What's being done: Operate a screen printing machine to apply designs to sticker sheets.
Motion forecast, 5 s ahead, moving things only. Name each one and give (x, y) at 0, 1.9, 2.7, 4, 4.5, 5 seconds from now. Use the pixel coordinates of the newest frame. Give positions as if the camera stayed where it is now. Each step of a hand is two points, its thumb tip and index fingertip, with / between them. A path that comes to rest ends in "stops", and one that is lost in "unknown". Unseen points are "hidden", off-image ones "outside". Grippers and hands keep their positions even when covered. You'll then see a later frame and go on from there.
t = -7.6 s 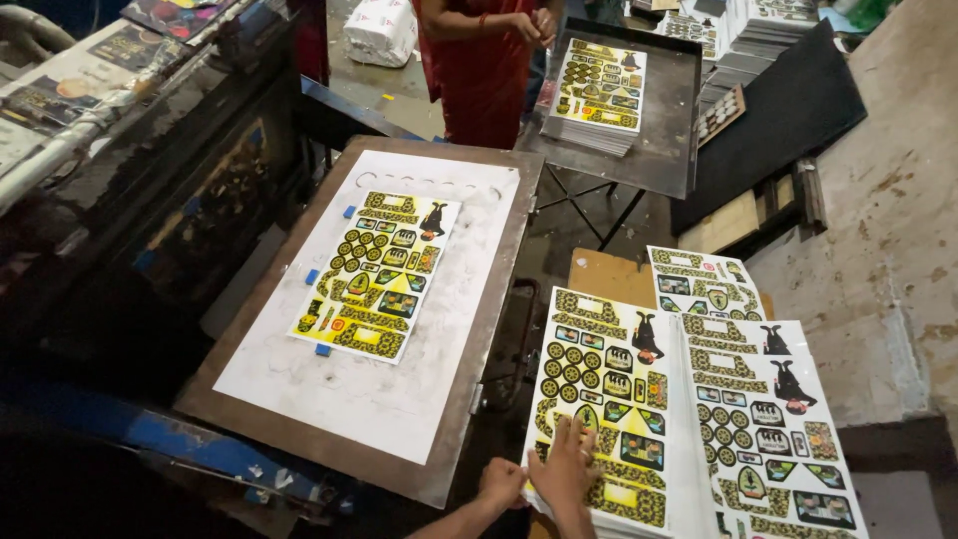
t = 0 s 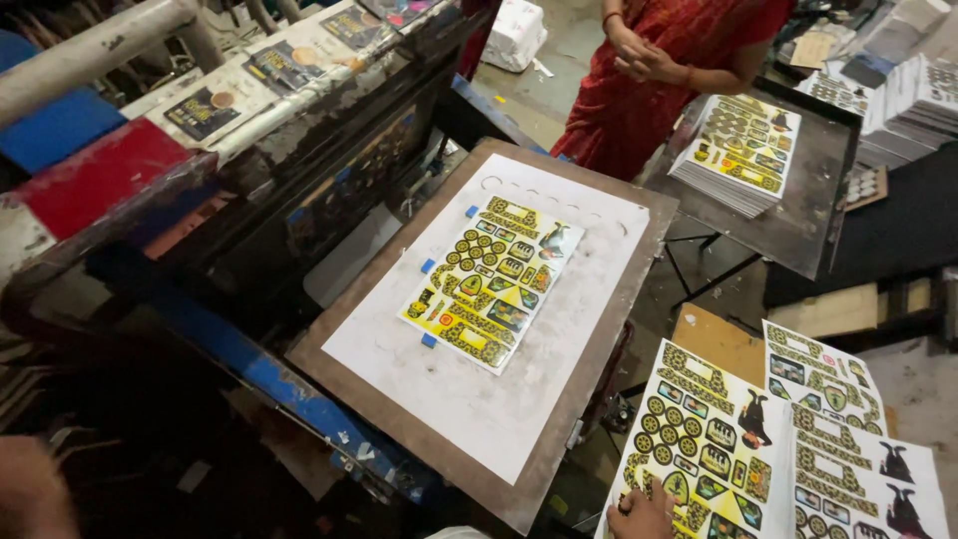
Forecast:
yellow printed sticker sheet: (698, 457) (663, 438) (498, 269) (507, 272) stops
left hand: (110, 408)/(46, 381) (603, 449)/(610, 456) (414, 294)/(411, 297) unknown
right hand: (612, 509)/(628, 509) (670, 523)/(679, 494) (521, 333)/(528, 321) (534, 441)/(530, 431) (611, 476)/(609, 459) (633, 506)/(683, 480)

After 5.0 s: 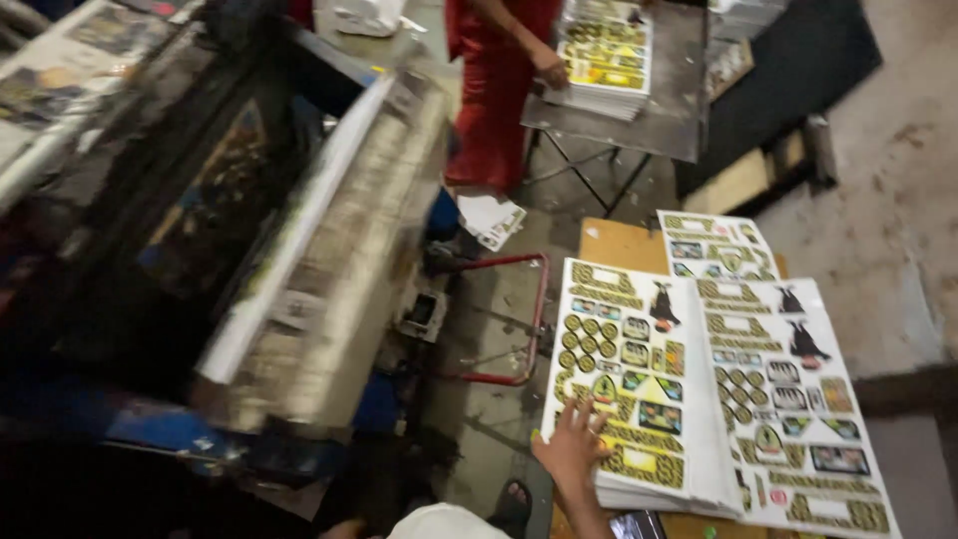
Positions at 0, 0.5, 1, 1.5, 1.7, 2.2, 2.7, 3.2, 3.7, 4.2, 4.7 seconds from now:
yellow printed sticker sheet: (623, 374) (623, 374) (619, 362) (425, 244) (344, 232) (283, 95) stops
printed sticker sheet: hidden hidden hidden (609, 356) (609, 356) (609, 356) (609, 356) (609, 356) (529, 334) (275, 226) outside
right hand: (535, 439)/(576, 400) (531, 424)/(560, 387) (614, 423)/(645, 402) (513, 344)/(517, 317) (428, 303)/(434, 281) (437, 318)/(437, 301) (523, 411)/(558, 377) (565, 414)/(591, 395) (568, 418)/(571, 390) (405, 310)/(418, 291) (445, 338)/(445, 321)

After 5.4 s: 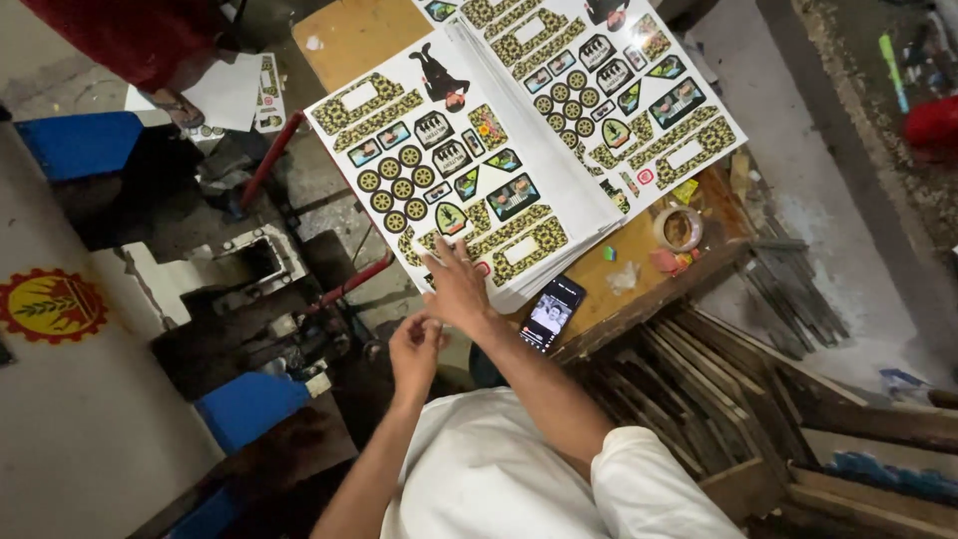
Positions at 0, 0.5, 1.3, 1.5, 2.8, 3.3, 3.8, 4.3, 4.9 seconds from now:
printed sticker sheet: (437, 168) (430, 190) (117, 313) (104, 318) hidden hidden outside stops
printed sticker sheet: hidden hidden (445, 191) (445, 191) (445, 191) (329, 252) (51, 353) outside outside
left hand: (437, 324)/(437, 315) (414, 291)/(410, 273) (79, 432)/(92, 430) (94, 443)/(99, 445) (461, 302)/(461, 304) (291, 372)/(299, 364) (90, 420)/(98, 423) (62, 493)/(71, 483) (452, 344)/(450, 340)
right hand: (426, 299)/(425, 253) (523, 252)/(530, 224) (200, 352)/(188, 317) (190, 367)/(172, 343) (503, 276)/(508, 245) (453, 294)/(435, 269) (192, 360)/(179, 327) (315, 309)/(293, 288) (443, 302)/(431, 263)

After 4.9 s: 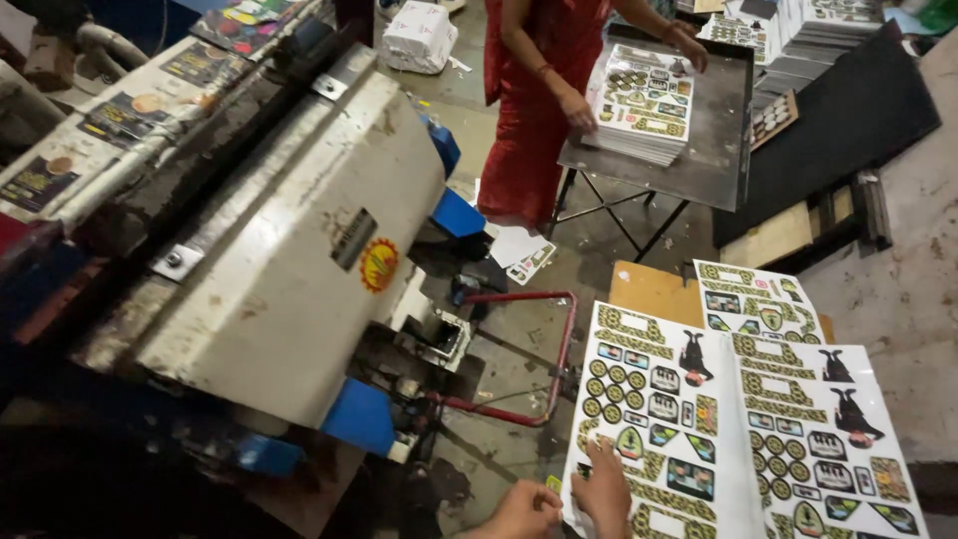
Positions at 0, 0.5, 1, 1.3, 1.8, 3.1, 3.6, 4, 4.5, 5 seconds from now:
printed sticker sheet: (651, 419) (663, 433) (481, 298) (377, 256) (313, 120) (313, 120) (313, 120) (313, 120) hidden hidden
printed sticker sheet: hidden hidden (635, 392) (635, 392) (635, 392) (621, 388) (440, 265) (405, 268) hidden hidden
left hand: (561, 513)/(559, 508) (635, 462)/(641, 448) (423, 367)/(434, 374) (348, 316)/(346, 323) (312, 325)/(312, 320) (556, 431)/(559, 409) (351, 336)/(361, 344) (316, 319)/(313, 324) (365, 410)/(373, 402) (530, 484)/(532, 482)
right hand: (574, 474)/(592, 439) (697, 516)/(722, 504) (567, 385)/(558, 374) (454, 333)/(470, 308) (502, 368)/(507, 343) (657, 506)/(669, 489) (494, 357)/(501, 338) (415, 341)/(427, 319) (533, 444)/(565, 418) (538, 452)/(564, 427)

